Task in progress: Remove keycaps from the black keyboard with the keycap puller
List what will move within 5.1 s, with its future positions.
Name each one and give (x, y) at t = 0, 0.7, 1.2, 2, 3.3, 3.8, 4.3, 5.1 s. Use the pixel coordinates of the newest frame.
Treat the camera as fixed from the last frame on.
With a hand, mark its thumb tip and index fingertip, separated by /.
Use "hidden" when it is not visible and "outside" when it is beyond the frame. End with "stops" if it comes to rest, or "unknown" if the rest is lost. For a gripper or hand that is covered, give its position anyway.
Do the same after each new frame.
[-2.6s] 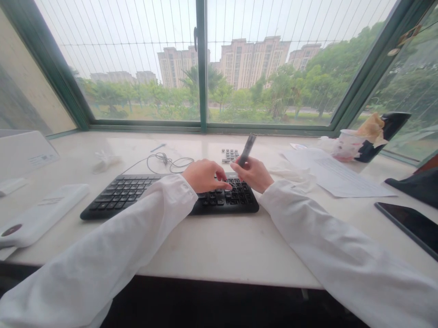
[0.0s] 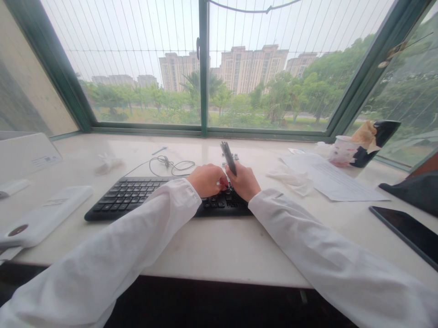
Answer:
dark gray keycap puller: (229, 159) (229, 159) (226, 161) (230, 162) (224, 160) (240, 157) (241, 156) (248, 154)
left hand: (223, 187)/(226, 187) (223, 188)/(227, 187) (224, 188)/(226, 187) (234, 165)/(233, 162) (232, 153)/(222, 167) (232, 170)/(228, 174) (227, 189)/(225, 186) (238, 182)/(231, 183)
right hand: (227, 166)/(228, 174) (225, 166)/(227, 175) (226, 170)/(229, 176) (226, 169)/(226, 173) (224, 178)/(222, 181) (227, 170)/(234, 176) (231, 166)/(236, 174) (243, 149)/(234, 168)

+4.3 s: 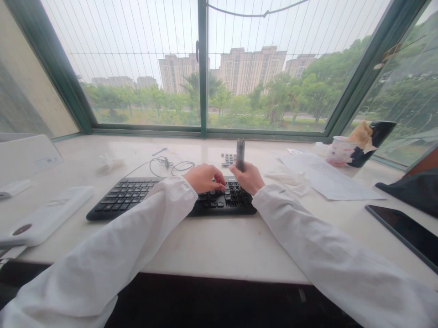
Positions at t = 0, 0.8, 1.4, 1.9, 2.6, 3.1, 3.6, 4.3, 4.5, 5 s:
dark gray keycap puller: (240, 157) (246, 155) (250, 161) (251, 161) (252, 160) (251, 159) (244, 159) (237, 158) stops
left hand: (226, 189)/(224, 186) (236, 182)/(230, 183) (223, 174)/(225, 168) (223, 171)/(224, 171) (229, 176)/(225, 171) (226, 177)/(226, 171) (226, 179)/(223, 177) (225, 190)/(224, 187) (225, 189)/(224, 187) (222, 187)/(225, 186)
right hand: (230, 166)/(235, 174) (242, 150)/(233, 168) (229, 164)/(230, 166) (231, 165)/(231, 167) (232, 163)/(228, 168) (231, 161)/(229, 168) (227, 169)/(230, 177) stops

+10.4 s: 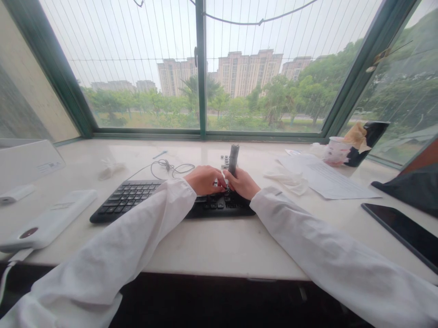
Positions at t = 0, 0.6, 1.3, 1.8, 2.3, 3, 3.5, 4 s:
dark gray keycap puller: (233, 161) (231, 167) (233, 167) (235, 161) (228, 167) (237, 161) (242, 154) (245, 155)
left hand: (223, 189)/(225, 189) (223, 191)/(220, 188) (223, 191)/(223, 188) (224, 190)/(222, 188) (222, 190)/(220, 188) (223, 191)/(222, 189) (225, 184)/(224, 182) (225, 176)/(223, 173)
right hand: (224, 171)/(228, 181) (222, 176)/(224, 182) (224, 175)/(226, 179) (227, 170)/(228, 178) (223, 174)/(222, 176) (228, 170)/(229, 178) (230, 162)/(231, 171) (237, 160)/(233, 173)

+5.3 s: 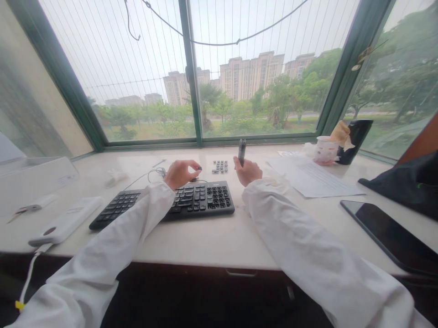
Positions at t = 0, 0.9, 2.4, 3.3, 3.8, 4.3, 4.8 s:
dark gray keycap puller: (242, 153) (239, 157) (236, 159) (233, 159) (225, 165) (224, 168) (223, 170)
small black keycap: (199, 170) (214, 162) (213, 164) hidden hidden hidden hidden
left hand: (200, 171)/(200, 170) (215, 165)/(213, 163) (215, 165)/(214, 165) (225, 182)/(218, 183) (216, 192)/(208, 189) (210, 203)/(209, 197) (211, 204)/(210, 197)
right hand: (235, 157)/(235, 168) (234, 160)/(237, 169) (232, 162)/(235, 171) (225, 156)/(218, 168) (217, 167)/(218, 180) (209, 177)/(219, 187) (208, 177)/(216, 188)

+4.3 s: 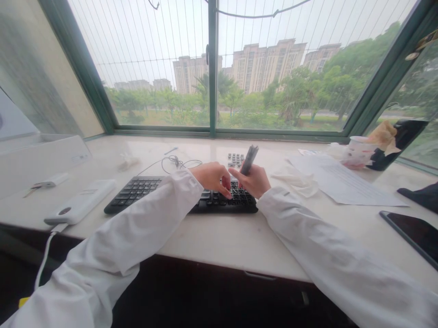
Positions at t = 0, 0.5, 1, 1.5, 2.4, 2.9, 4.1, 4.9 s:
dark gray keycap puller: (248, 162) (246, 163) (242, 163) (236, 161) (252, 153) (257, 158) (262, 165) (247, 164)
left hand: (230, 198)/(228, 191) (230, 199)/(229, 191) (231, 199)/(229, 192) (231, 200)/(228, 193) (241, 182)/(237, 186) (233, 169)/(230, 172) (236, 178)/(231, 175) (233, 200)/(229, 188)
right hand: (230, 169)/(241, 182) (229, 170)/(237, 183) (232, 173)/(236, 185) (229, 171)/(232, 182) (245, 150)/(237, 168) (236, 160)/(236, 166) (231, 169)/(235, 174) (235, 172)/(238, 183)

